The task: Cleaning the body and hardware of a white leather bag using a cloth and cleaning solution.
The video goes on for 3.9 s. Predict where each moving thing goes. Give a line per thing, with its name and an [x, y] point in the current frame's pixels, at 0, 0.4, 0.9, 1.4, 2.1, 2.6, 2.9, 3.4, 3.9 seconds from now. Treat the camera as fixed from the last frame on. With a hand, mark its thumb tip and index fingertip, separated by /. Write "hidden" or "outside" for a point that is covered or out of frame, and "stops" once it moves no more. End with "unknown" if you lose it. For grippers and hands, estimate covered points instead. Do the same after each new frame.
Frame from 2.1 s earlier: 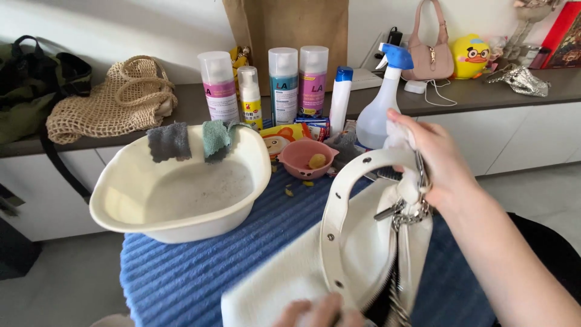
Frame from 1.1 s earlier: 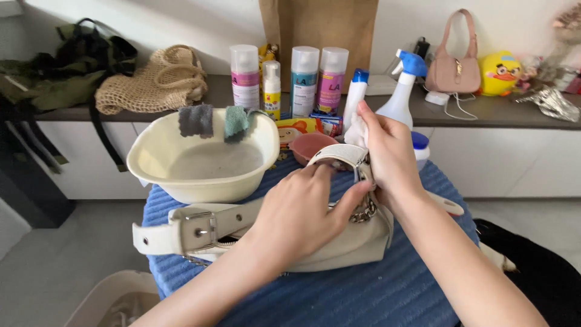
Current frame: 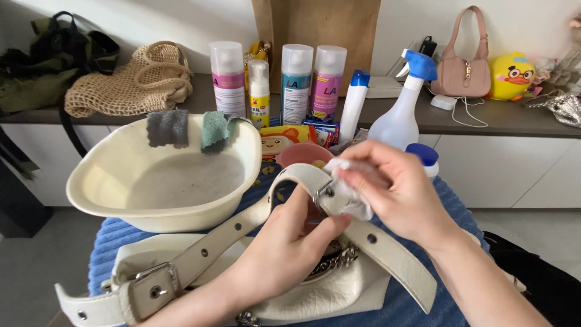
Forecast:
white leather bag with chain strap: [272, 277] [257, 271] [243, 269] [237, 263] [234, 264] [230, 264] [230, 265] [231, 268] [239, 268]
white cleaning wipe: [350, 188] [381, 172] [381, 177] [362, 196] [366, 241] [366, 192] [357, 226] [359, 229] [382, 190]
left hand: [345, 217]/[338, 201] [330, 204]/[319, 171] [353, 251]/[316, 174] [335, 223]/[308, 177] [333, 226]/[319, 183] [332, 222]/[317, 185] [328, 227]/[316, 186] [325, 226]/[316, 186] [352, 272]/[328, 230]
right hand: [344, 170]/[341, 165] [415, 158]/[391, 146] [386, 176]/[387, 138] [372, 197]/[384, 188] [350, 234]/[349, 219] [360, 181]/[358, 177] [347, 234]/[338, 201] [349, 239]/[339, 209] [371, 161]/[368, 167]

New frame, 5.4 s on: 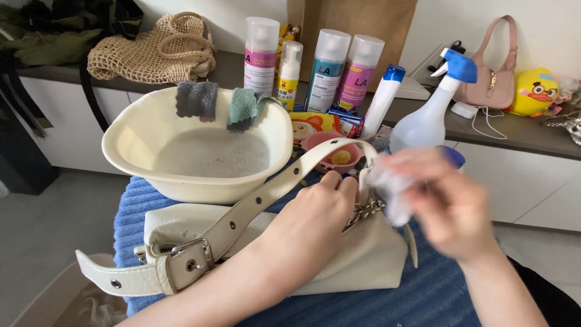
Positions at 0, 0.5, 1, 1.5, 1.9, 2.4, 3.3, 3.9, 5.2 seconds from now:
white leather bag with chain strap: [272, 247] [275, 246] [274, 246] [277, 243] [276, 243] [271, 242] [275, 245] [326, 253] [279, 259]
white cleaning wipe: [392, 188] [381, 215] [390, 197] [397, 195] [418, 181] [404, 223] [418, 188] [470, 162] [401, 129]
left hand: [319, 219]/[345, 203] [342, 230]/[361, 217] [371, 220]/[350, 204] [394, 240]/[362, 230] [390, 234]/[364, 227] [391, 243]/[376, 231] [385, 202]/[379, 196] [314, 266]/[330, 211] [186, 300]/[198, 232]
right hand: [401, 183]/[387, 170] [363, 225]/[355, 209] [378, 202]/[368, 194] [386, 191]/[387, 190] [417, 173]/[407, 168] [394, 236]/[371, 196] [413, 191]/[386, 185] [461, 146]/[444, 157] [376, 117]/[375, 144]

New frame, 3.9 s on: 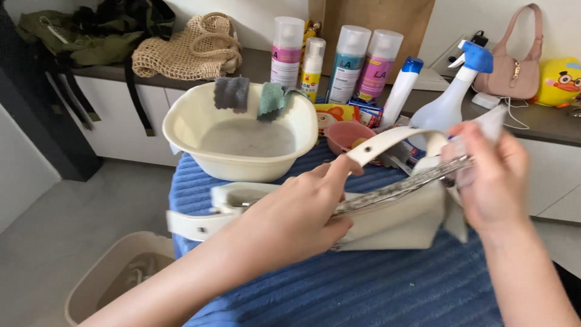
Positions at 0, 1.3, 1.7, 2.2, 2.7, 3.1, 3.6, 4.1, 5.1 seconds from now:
white leather bag with chain strap: [350, 216] [316, 210] [288, 218] [294, 235] [307, 237] [307, 240] [311, 236] [301, 230] [317, 207]
white cleaning wipe: [477, 141] [413, 109] [396, 173] [401, 169] [402, 156] [394, 150] [407, 125] [377, 125] [388, 116]
left hand: [342, 220]/[354, 178] [248, 237]/[254, 189] [284, 171]/[281, 148] [306, 200]/[325, 204] [291, 275]/[345, 206] [293, 303]/[247, 274] [280, 211]/[333, 220] [230, 204]/[291, 235] [354, 93]/[336, 145]
right hand: [469, 127]/[454, 137] [393, 100]/[392, 122] [377, 164]/[370, 191] [389, 154]/[367, 179] [386, 145]/[365, 162] [368, 155]/[353, 161] [378, 132]/[362, 130] [358, 127]/[345, 125] [381, 109]/[362, 113]

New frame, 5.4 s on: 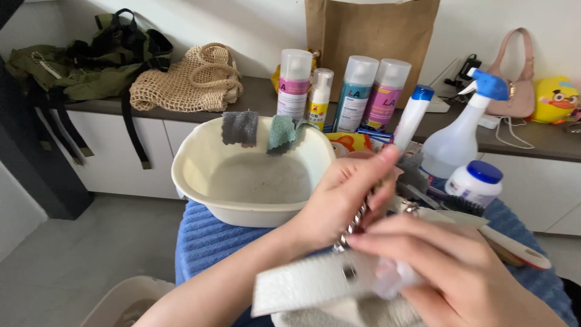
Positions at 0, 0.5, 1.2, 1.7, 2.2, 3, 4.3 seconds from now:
white leather bag with chain strap: [354, 286] [339, 295] [350, 294] [372, 292] [366, 299] [342, 310] [332, 307]
white cleaning wipe: [395, 275] [416, 274] [445, 250] [439, 210] [442, 229] [359, 275] [369, 296]
left hand: [394, 152]/[368, 212] [380, 163]/[366, 232] [406, 187]/[382, 246] [421, 205]/[423, 210] [409, 194]/[377, 212] [410, 192]/[367, 237] [389, 183]/[351, 236]
right hand: [413, 262]/[359, 246] [384, 308]/[397, 261] [473, 256]/[489, 233] [479, 185]/[461, 195] [489, 191]/[433, 165] [375, 284]/[361, 296] [352, 296]/[345, 295]

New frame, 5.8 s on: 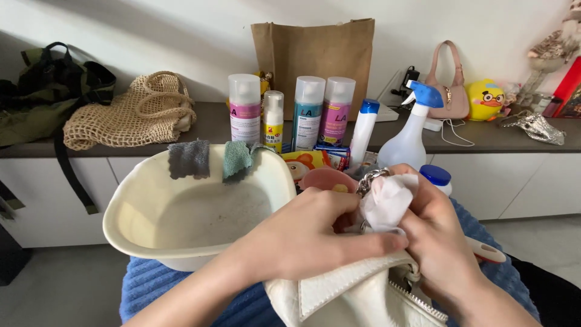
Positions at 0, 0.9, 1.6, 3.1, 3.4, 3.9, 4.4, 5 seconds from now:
white leather bag with chain strap: [354, 292] [341, 286] [342, 284] [338, 276] [340, 272] [336, 272] [341, 275] [340, 277]
white cleaning wipe: [386, 202] [386, 212] [381, 190] [359, 221] [359, 214] [357, 218] [361, 229] [368, 234]
left hand: [399, 242]/[349, 246] [367, 238]/[339, 241] [350, 224]/[347, 239] [348, 220]/[330, 231] [347, 215]/[331, 228] [350, 221]/[327, 229] [354, 230]/[327, 242] [354, 231]/[326, 245]
right hand: [377, 194]/[380, 189] [368, 207]/[366, 190] [380, 188]/[389, 175] [361, 219]/[339, 212] [354, 219]/[339, 212] [355, 221]/[345, 232] [357, 217]/[363, 242] [360, 232]/[361, 232]

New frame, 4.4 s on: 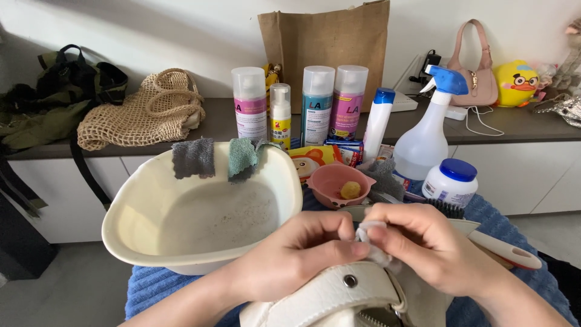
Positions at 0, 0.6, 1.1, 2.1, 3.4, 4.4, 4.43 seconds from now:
white leather bag with chain strap: [350, 298] [349, 300] [350, 298] [354, 301] [366, 310] [369, 315] [369, 315]
white cleaning wipe: [374, 241] [383, 245] [379, 237] [382, 237] [389, 260] [394, 258] [395, 259]
left hand: [365, 244]/[334, 258] [365, 246]/[333, 261] [367, 251]/[345, 262] [362, 246]/[346, 258] [374, 273]/[366, 290] [371, 287]/[349, 286] [372, 287]/[347, 287]
right hand: [370, 228]/[377, 255] [374, 242]/[375, 242] [382, 232]/[356, 230] [375, 248]/[355, 233] [395, 245]/[389, 250] [377, 263]/[371, 256] [377, 266]/[372, 260]

